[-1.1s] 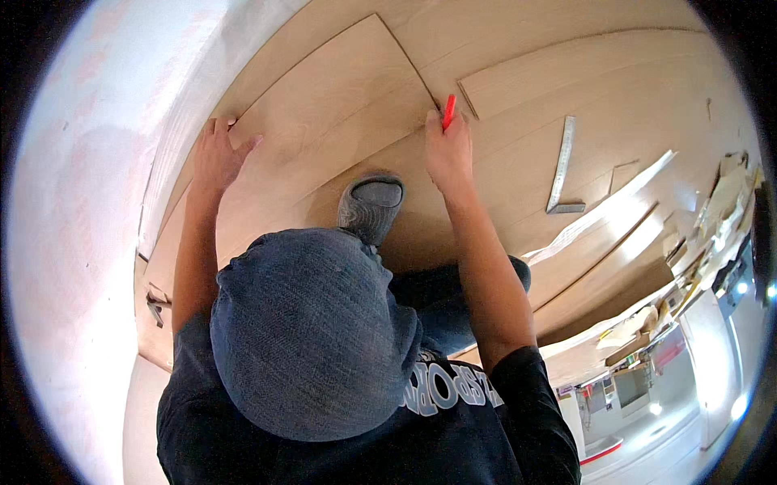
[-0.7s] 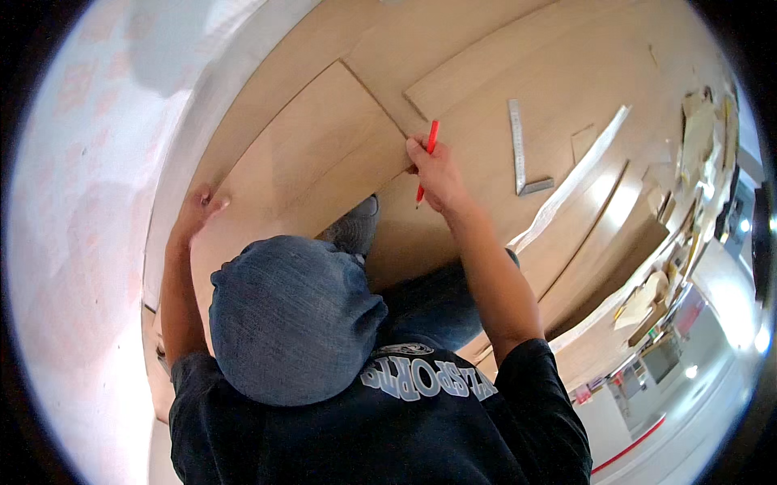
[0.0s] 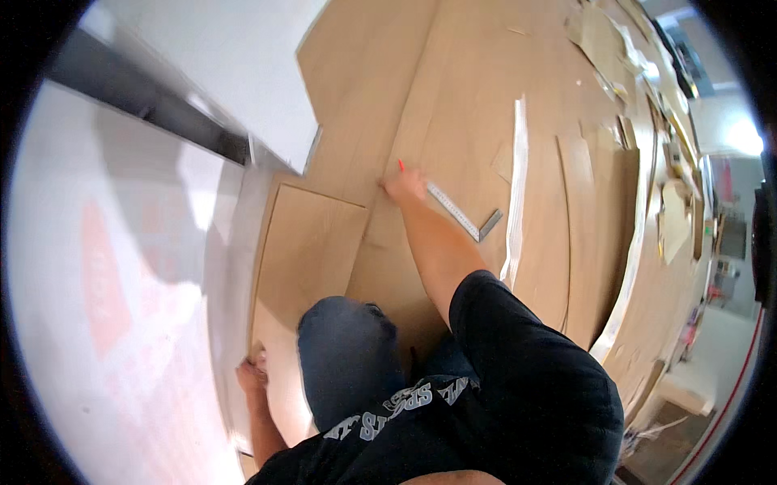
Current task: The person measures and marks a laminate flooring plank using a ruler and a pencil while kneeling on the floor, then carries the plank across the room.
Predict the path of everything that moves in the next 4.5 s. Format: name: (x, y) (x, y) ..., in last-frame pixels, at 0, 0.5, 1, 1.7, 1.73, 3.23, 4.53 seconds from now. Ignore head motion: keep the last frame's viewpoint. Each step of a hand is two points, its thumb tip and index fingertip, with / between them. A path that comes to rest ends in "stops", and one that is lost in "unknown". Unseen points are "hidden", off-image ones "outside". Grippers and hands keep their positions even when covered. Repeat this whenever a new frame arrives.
wide laminate plank: (303, 285) (291, 277) (336, 44) outside outside hidden hidden
narrow laminate strip: (413, 139) (516, 155) hidden (702, 53) (701, 60) outside outside
red pencil: (402, 169) (524, 206) (729, 264) (711, 109) (710, 114) hidden outside
left hand: (269, 349)/(257, 355) (242, 350)/(233, 350) (203, 118)/(191, 177) outside outside unknown
right hand: (385, 182)/(418, 175) (501, 216)/(519, 216) (730, 245)/(715, 265) (709, 97)/(709, 115) (707, 104)/(708, 120) outside outside

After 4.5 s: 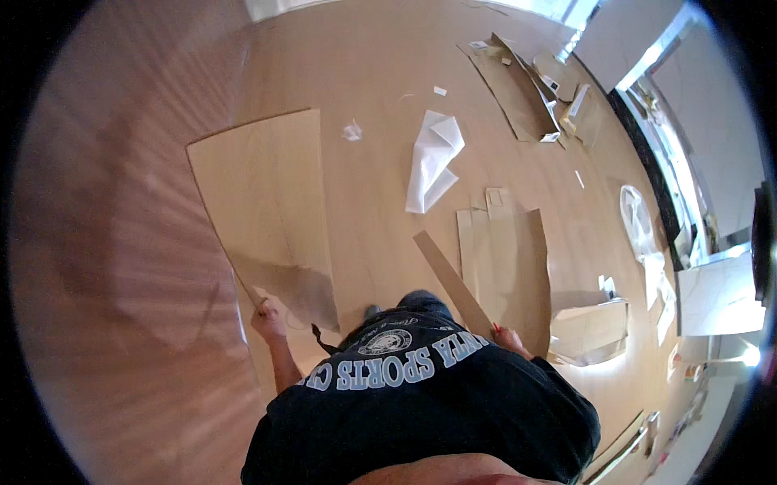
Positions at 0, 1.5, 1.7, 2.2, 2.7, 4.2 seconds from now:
wide laminate plank: (277, 230) outside outside outside outside outside
narrow laminate strip: (476, 315) (475, 19) (476, 5) (486, 2) outside (566, 9)
red pencil: (497, 329) (479, 17) (481, 5) (491, 3) outside (568, 10)
left hand: (265, 287)/(270, 297) outside outside outside outside outside
right hand: (493, 326)/(496, 330) (477, 16)/(481, 21) (480, 2)/(482, 8) (489, 1)/(489, 5) outside (569, 9)/(567, 11)

